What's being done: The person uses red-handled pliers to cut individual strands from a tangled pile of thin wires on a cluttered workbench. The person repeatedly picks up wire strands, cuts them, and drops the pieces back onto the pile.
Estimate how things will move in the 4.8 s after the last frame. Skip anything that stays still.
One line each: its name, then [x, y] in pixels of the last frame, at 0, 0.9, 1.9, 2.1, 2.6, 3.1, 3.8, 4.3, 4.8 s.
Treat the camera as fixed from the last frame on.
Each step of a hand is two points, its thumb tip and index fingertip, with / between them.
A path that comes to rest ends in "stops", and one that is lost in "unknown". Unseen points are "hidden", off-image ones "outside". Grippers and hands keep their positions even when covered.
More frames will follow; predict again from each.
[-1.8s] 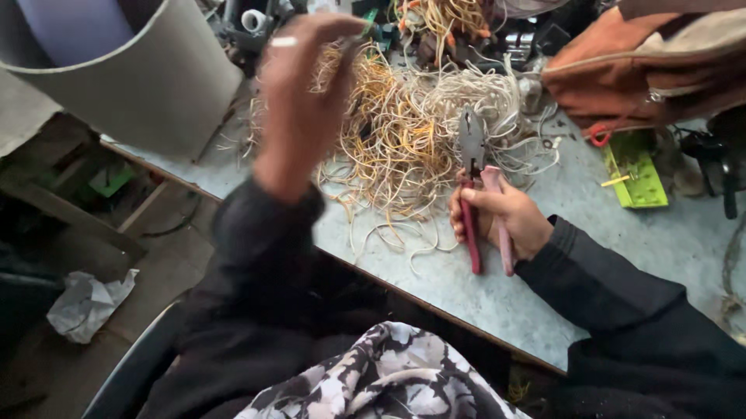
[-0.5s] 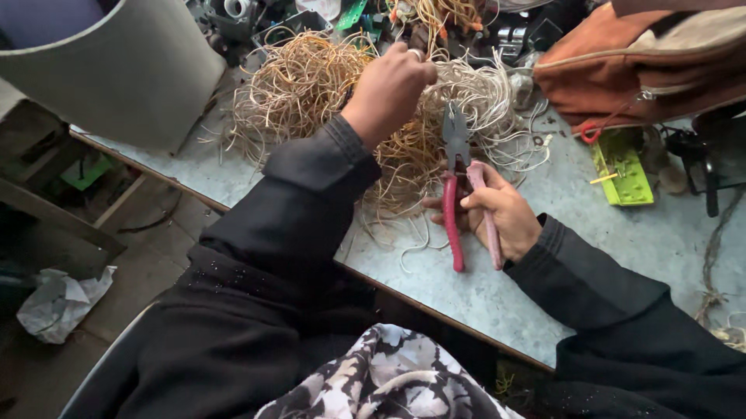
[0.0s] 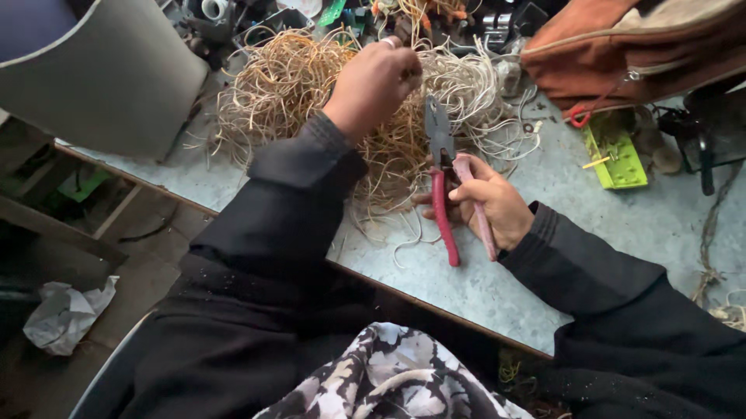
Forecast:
red-handled pliers: [449, 175] [456, 173] [457, 172] [457, 173] [456, 176] [459, 175] [465, 183] [465, 170] [462, 168]
white wire strand with connector: hidden [451, 103] [452, 104] [452, 106] [453, 113] [455, 121] hidden hidden hidden
left hand: [418, 73]/[413, 72] [448, 99]/[457, 89] [443, 107]/[454, 98] [444, 109]/[452, 100] [445, 111]/[453, 102] [451, 120]/[461, 112] [449, 138]/[458, 123] [398, 68]/[409, 60] [410, 90]/[407, 77]
right hand: [458, 195]/[440, 161] [466, 194]/[449, 153] [475, 193]/[450, 144] [473, 201]/[447, 143] [481, 206]/[446, 145] [482, 201]/[452, 142] [450, 190]/[433, 182] [460, 165]/[434, 162] [459, 161]/[430, 152]

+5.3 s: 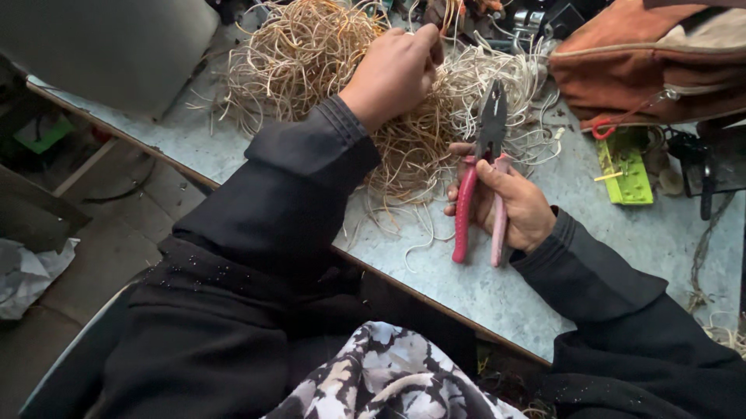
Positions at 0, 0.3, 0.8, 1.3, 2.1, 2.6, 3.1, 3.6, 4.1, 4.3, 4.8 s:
red-handled pliers: [486, 170] [482, 169] [481, 174] [484, 173] [492, 173] [497, 178] [486, 184] [474, 185] [500, 166] [497, 165] [484, 172]
tangled bundle of white wires: [498, 93] [498, 93] [498, 93] [518, 94] [526, 105] [526, 105] [526, 105] [519, 103] [526, 102] [517, 106] [530, 111]
white wire strand with connector: hidden hidden [475, 73] [493, 72] [501, 99] [499, 113] [458, 27] hidden hidden hidden hidden
left hand: [433, 73]/[432, 59] [439, 84]/[438, 75] [466, 73]/[464, 62] [490, 66]/[495, 46] [497, 102]/[505, 88] [496, 115]/[510, 105] [458, 30]/[463, 20] [495, 66]/[498, 57] [484, 104]/[490, 88] [493, 76]/[500, 67] [501, 70]/[502, 60]
right hand: [484, 163]/[454, 149] [478, 166]/[452, 146] [476, 173]/[457, 155] [480, 180]/[463, 162] [495, 172]/[475, 146] [498, 170]/[481, 174] [475, 185]/[455, 182] [464, 187]/[439, 177] [505, 166]/[469, 143] [497, 156]/[471, 159] [480, 170]/[463, 177]

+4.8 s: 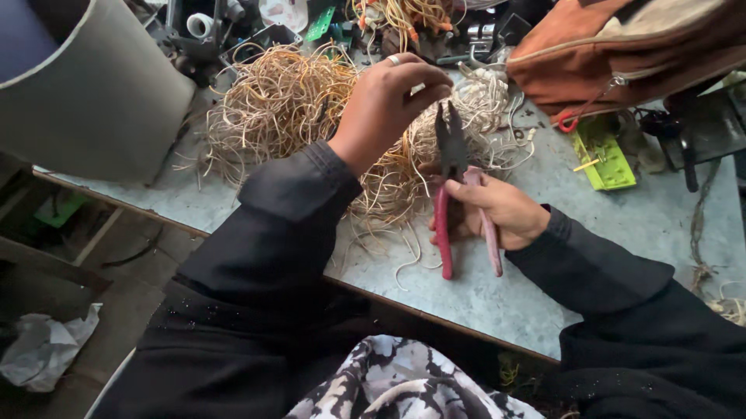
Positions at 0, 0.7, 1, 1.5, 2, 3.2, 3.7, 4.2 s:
red-handled pliers: [457, 184] [459, 185] [466, 184] [470, 187] [472, 195] [441, 222] [452, 197] [459, 198]
tangled bundle of white wires: [476, 116] [476, 116] [476, 116] [476, 116] [476, 116] [477, 145] [493, 153] [493, 153]
white wire strand with connector: hidden hidden hidden hidden hidden [433, 86] [446, 119] [452, 142]
left hand: [448, 90]/[447, 81] [448, 95]/[454, 87] [460, 120]/[467, 110] [457, 128]/[465, 118] [463, 140]/[467, 125] [443, 95]/[436, 84] [445, 127]/[452, 109] [451, 157]/[463, 135]
right hand: [453, 182]/[439, 191] [457, 179]/[433, 178] [467, 175]/[439, 167] [467, 182]/[434, 180] [457, 190]/[451, 203] [440, 226]/[412, 217] [455, 199]/[422, 187] [461, 197]/[422, 184]

